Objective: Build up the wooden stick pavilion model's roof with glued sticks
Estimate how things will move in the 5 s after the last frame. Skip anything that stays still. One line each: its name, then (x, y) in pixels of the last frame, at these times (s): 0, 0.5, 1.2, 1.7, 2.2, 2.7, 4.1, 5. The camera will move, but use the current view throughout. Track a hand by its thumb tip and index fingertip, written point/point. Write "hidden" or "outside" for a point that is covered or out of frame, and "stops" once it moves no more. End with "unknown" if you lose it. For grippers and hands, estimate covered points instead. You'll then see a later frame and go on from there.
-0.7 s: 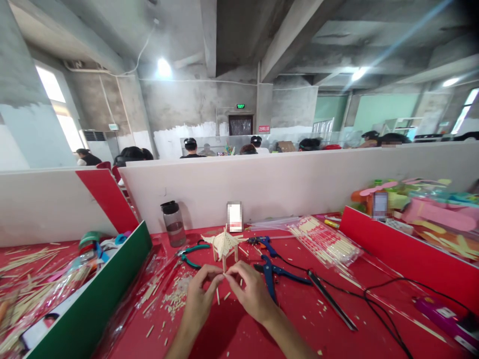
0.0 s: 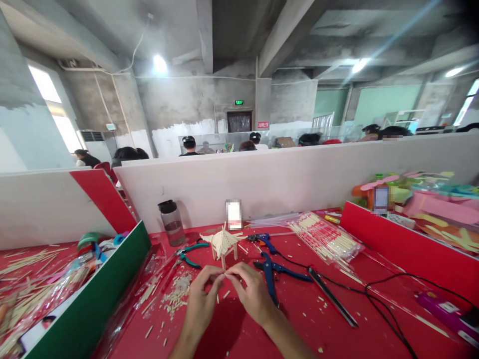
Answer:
short wooden stick piece: (225, 272) (227, 275) (227, 257) (223, 252) stops
left hand: (223, 275)/(225, 277) (225, 276)/(225, 279) (217, 254)/(218, 254) (224, 247)/(215, 251) stops
right hand: (230, 275)/(225, 278) (230, 276)/(229, 279) (230, 261)/(229, 264) (224, 253)/(225, 256) (224, 252)/(227, 257) (225, 251)/(229, 256) stops

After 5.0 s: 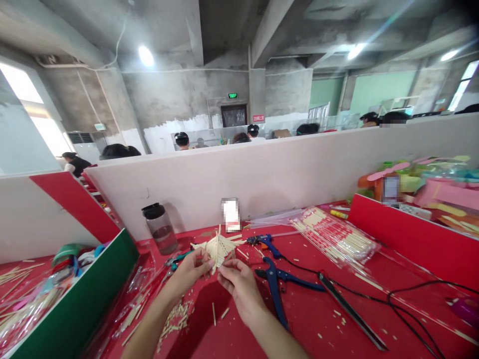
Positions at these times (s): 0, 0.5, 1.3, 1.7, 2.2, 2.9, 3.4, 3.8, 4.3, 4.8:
left hand: (218, 259)/(207, 265) (217, 260)/(207, 264) (216, 264)/(212, 264) (216, 264)/(212, 265) (214, 263)/(211, 264) (218, 266)/(222, 270) (219, 267)/(223, 271) (208, 257)/(210, 262) (209, 260)/(211, 264) (212, 262)/(212, 267)
right hand: (220, 267)/(228, 267) (220, 266)/(228, 267) (223, 264)/(229, 266) (222, 267)/(228, 267) (222, 267)/(229, 268) (223, 269)/(232, 268) (222, 268)/(231, 268) (260, 250)/(263, 252) (267, 245)/(272, 243) (274, 241)/(271, 240)

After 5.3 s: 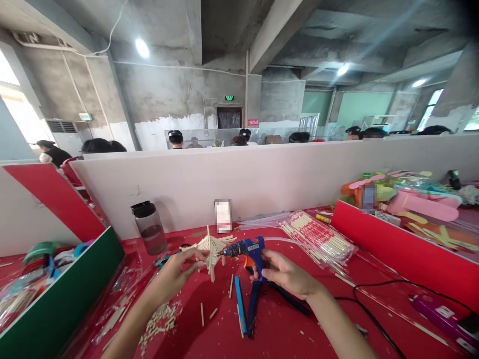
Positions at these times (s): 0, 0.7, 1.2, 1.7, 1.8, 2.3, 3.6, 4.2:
blue hot glue gun: (250, 248) (247, 263) (245, 274) stops

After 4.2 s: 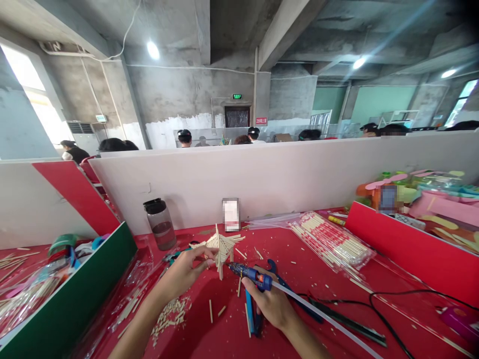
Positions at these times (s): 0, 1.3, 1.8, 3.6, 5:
blue hot glue gun: (254, 276) (272, 269) (273, 239) (267, 238) (266, 235)
short wooden stick piece: (216, 256) (213, 256) (213, 256) (215, 254) (225, 250)
left hand: (214, 259)/(211, 264) (213, 260)/(212, 266) (213, 260)/(212, 267) (208, 255)/(212, 258) (221, 247)/(223, 253)
right hand: (245, 277)/(248, 288) (276, 271)/(263, 294) (276, 259)/(275, 259) (271, 238)/(273, 237) (230, 252)/(227, 256)

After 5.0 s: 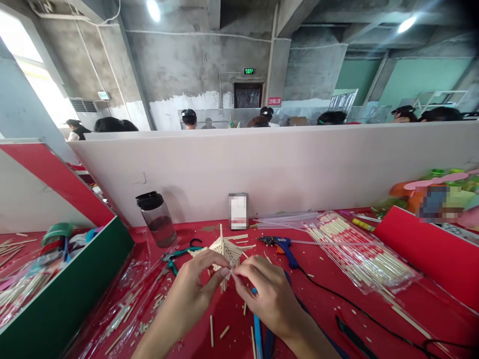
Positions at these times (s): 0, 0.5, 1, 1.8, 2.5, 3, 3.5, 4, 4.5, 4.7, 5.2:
left hand: (226, 266)/(228, 272) (218, 264)/(209, 272) (219, 266)/(209, 273) (219, 265)/(209, 272) (219, 266)/(209, 273) (219, 266)/(208, 274) (219, 266)/(209, 274) stops
right hand: (238, 274)/(233, 278) (236, 284)/(234, 292) (235, 282)/(233, 291) (233, 283)/(230, 290) (238, 279)/(239, 272) (241, 288)/(240, 276) (248, 276)/(242, 276) (243, 274)/(242, 278) (235, 280)/(241, 283) (236, 280)/(244, 283) (232, 286)/(231, 291)

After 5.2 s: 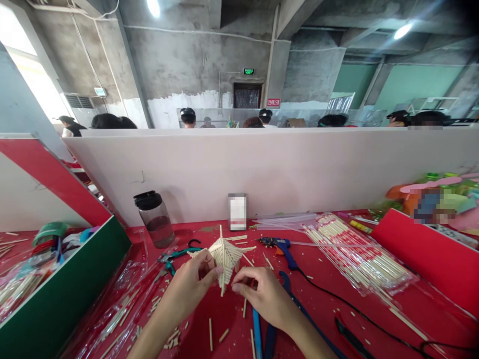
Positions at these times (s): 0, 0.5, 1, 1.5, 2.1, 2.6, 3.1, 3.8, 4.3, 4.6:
short wooden stick piece: (224, 335) (224, 335) (224, 335) (224, 335) (224, 335) (223, 338) (222, 336) (229, 289) (231, 275) (229, 275)
left hand: (220, 268)/(211, 274) (218, 268)/(211, 274) (232, 295)/(236, 290) (215, 290)/(220, 302) (156, 297)/(154, 301) (169, 302)/(170, 302) (188, 307)/(189, 317) (220, 285)/(227, 296) (222, 272)/(225, 276) (221, 273)/(225, 278)

